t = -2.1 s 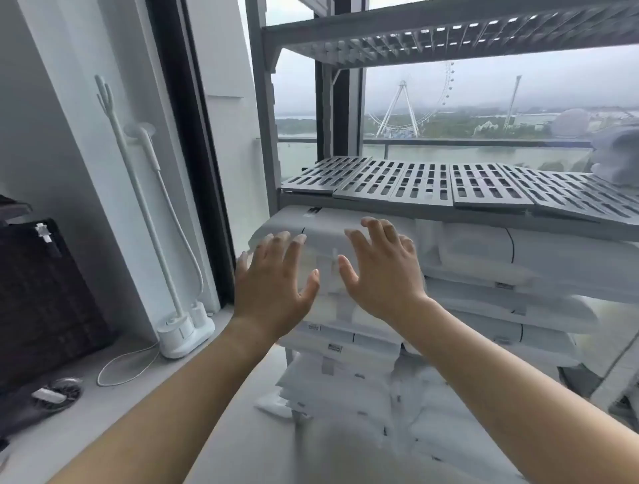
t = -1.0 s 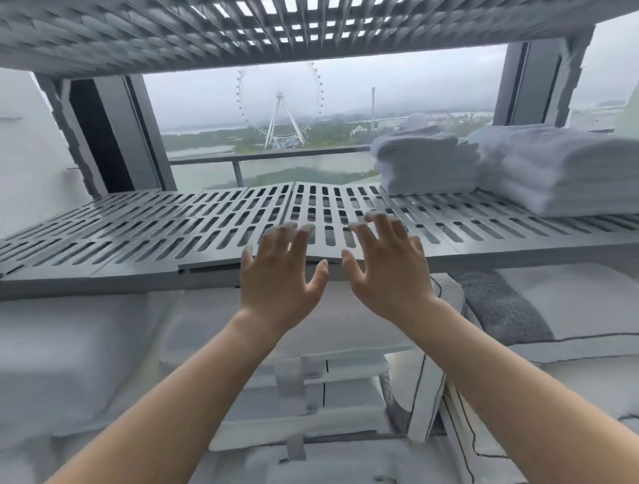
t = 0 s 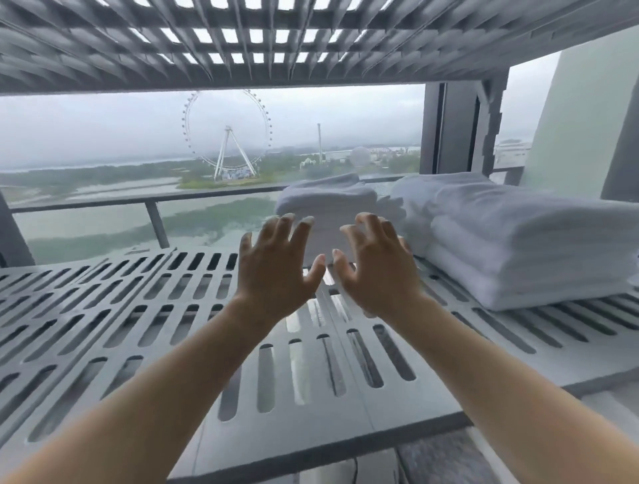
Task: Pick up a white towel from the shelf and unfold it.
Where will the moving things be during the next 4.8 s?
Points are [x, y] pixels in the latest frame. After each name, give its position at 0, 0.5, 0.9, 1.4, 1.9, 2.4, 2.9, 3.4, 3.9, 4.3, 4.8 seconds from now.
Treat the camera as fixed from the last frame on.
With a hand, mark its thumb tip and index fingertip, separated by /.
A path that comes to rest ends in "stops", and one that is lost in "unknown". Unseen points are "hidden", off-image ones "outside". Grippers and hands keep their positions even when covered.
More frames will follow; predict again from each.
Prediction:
white towel: [329, 193] [329, 193] [329, 193] [328, 195] [325, 197] [325, 189] [320, 194] [319, 192] [314, 190] [290, 198] [182, 291]
left hand: [322, 257]/[306, 218] [368, 228]/[347, 198] [351, 211]/[336, 185] [347, 209]/[340, 191] [342, 207]/[334, 192] [328, 194]/[322, 189] [328, 210]/[325, 193] [316, 201]/[331, 184] [314, 205]/[325, 191] [294, 218]/[309, 199] [146, 332]/[168, 287]
right hand: [335, 252]/[346, 233] [378, 220]/[380, 201] [361, 207]/[366, 191] [350, 212]/[349, 190] [354, 206]/[343, 189] [352, 199]/[342, 175] [347, 202]/[335, 188] [355, 207]/[339, 187] [359, 207]/[339, 184] [344, 231]/[327, 204] [219, 300]/[190, 264]

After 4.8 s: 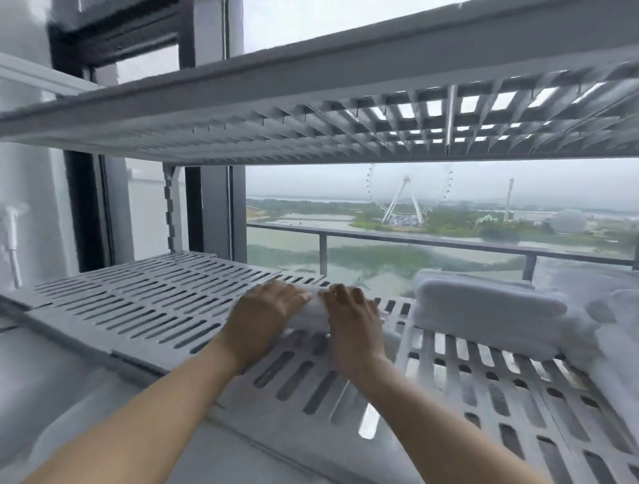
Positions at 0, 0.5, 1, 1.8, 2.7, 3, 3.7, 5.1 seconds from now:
white towel: [315, 309] [220, 295] [228, 277] [222, 264] [213, 264] [211, 263] [207, 262] [183, 272]
left hand: [282, 326]/[302, 302] [194, 312]/[210, 309] [209, 297]/[219, 295] [212, 285]/[221, 277] [194, 273]/[201, 273] [207, 284]/[208, 282] [207, 292]/[220, 275] [175, 285]/[183, 285]
right hand: [331, 324]/[321, 291] [236, 322]/[224, 305] [218, 298]/[226, 286] [219, 287]/[225, 276] [218, 284]/[225, 271] [217, 283]/[222, 275] [210, 288]/[228, 268] [205, 299]/[216, 274]

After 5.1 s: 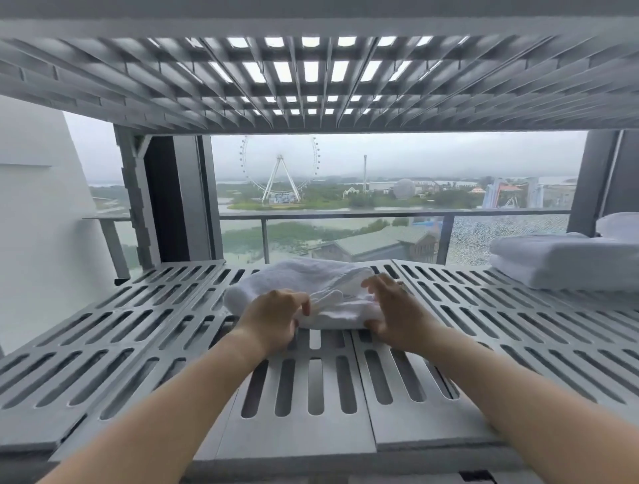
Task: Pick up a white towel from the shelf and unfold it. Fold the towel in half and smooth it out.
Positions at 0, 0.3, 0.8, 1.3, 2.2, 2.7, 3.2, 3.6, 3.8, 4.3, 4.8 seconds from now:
white towel: [312, 290] [320, 287] [313, 293] [317, 300] [289, 313] [315, 298] [325, 306] [316, 301] [303, 294] [297, 287] [329, 287]
left hand: [295, 313]/[309, 309] [331, 302]/[328, 295] [361, 307]/[349, 288] [313, 281]/[314, 271] [273, 291]/[285, 286] [262, 275]/[276, 268] [340, 279]/[349, 254] [300, 275]/[300, 270] [256, 268]/[258, 266] [254, 306]/[266, 282] [252, 311]/[286, 281]
right hand: [366, 319]/[362, 283] [372, 298]/[365, 289] [363, 318]/[371, 299] [351, 316]/[354, 267] [310, 336]/[338, 283] [379, 292]/[372, 261] [332, 295]/[316, 270] [335, 328]/[328, 301] [346, 306]/[335, 300] [305, 300]/[302, 295] [345, 304]/[333, 295]

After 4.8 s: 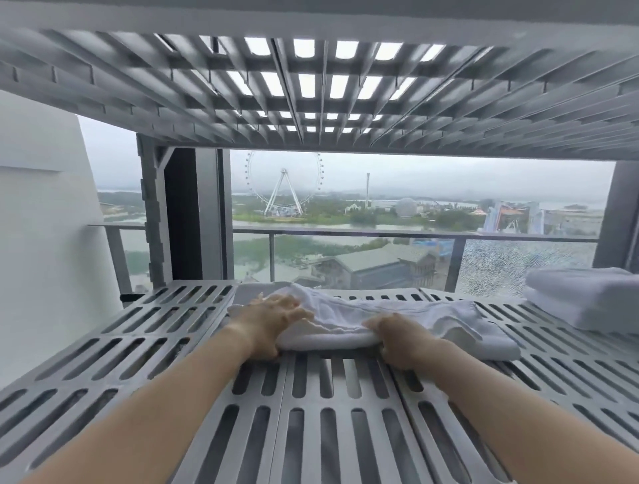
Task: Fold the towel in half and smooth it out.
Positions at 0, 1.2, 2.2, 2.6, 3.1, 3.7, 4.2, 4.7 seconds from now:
white towel: [364, 321] [395, 321] [410, 318] stops
left hand: [279, 345]/[316, 312] [351, 323]/[353, 312] [287, 317]/[294, 287] [309, 313]/[306, 304] [313, 315]/[303, 317] [281, 309]/[272, 306] [286, 298]/[280, 288] [288, 324]/[309, 297]
right hand: [383, 342]/[367, 330] [434, 322]/[426, 319] [391, 306]/[392, 307] [398, 317]/[396, 315] [334, 304]/[327, 302] [324, 330]/[318, 308] [331, 317]/[325, 310] [331, 288]/[327, 294]

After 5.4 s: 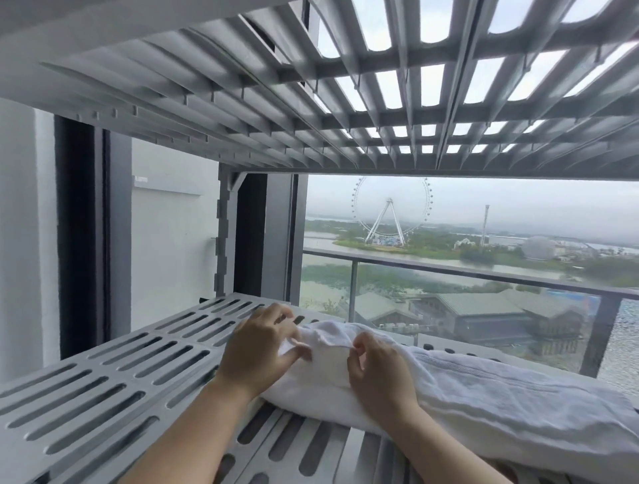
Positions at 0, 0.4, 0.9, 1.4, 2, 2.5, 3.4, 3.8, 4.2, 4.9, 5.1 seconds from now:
white towel: [444, 397] [453, 401] [436, 395] [445, 400] [445, 400] [444, 401] [446, 399] [445, 399] [447, 403] [439, 411] [429, 412]
left hand: [310, 352]/[297, 344] [330, 359]/[329, 347] [327, 352]/[326, 325] [329, 356]/[331, 325] [330, 349]/[330, 343] [330, 354]/[331, 328] [322, 346]/[313, 338] [322, 343]/[322, 318] [329, 350]/[324, 340] [366, 371]/[377, 347] [379, 392]/[373, 381]
right hand: [355, 347]/[355, 350] [337, 345]/[332, 321] [337, 361]/[327, 344] [334, 347]/[337, 347] [350, 344]/[341, 351] [337, 347]/[327, 342] [350, 369]/[345, 348] [351, 345]/[350, 344] [371, 357]/[375, 344] [395, 367]/[412, 382] [407, 388]/[416, 387]

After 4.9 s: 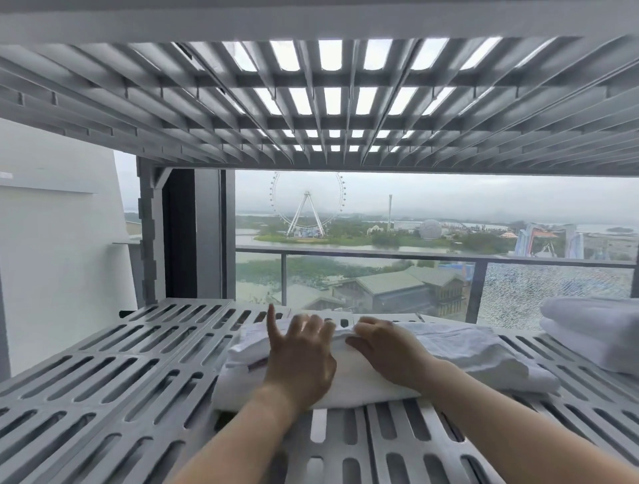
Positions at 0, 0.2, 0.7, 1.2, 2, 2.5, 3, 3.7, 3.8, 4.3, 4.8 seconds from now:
white towel: [384, 361] [377, 365] [373, 362] [360, 362] [395, 363] [400, 364] [402, 365] [412, 364] [417, 365] [411, 366] [409, 365]
left hand: [324, 343]/[331, 321] [335, 359]/[330, 351] [346, 360]/[318, 363] [467, 359]/[450, 337] [497, 363]/[486, 348] [473, 357]/[479, 344] [460, 352]/[467, 347] [491, 345]/[464, 336] [491, 344]/[464, 336] [505, 345]/[464, 340] [489, 330]/[478, 321]
right hand: [347, 336]/[360, 344] [358, 350]/[364, 348] [430, 352]/[424, 339] [451, 355]/[442, 346] [509, 371]/[494, 347] [499, 340]/[495, 328] [495, 340]/[509, 336] [505, 335]/[488, 312] [511, 335]/[496, 308] [490, 331]/[512, 331] [495, 336]/[493, 305]

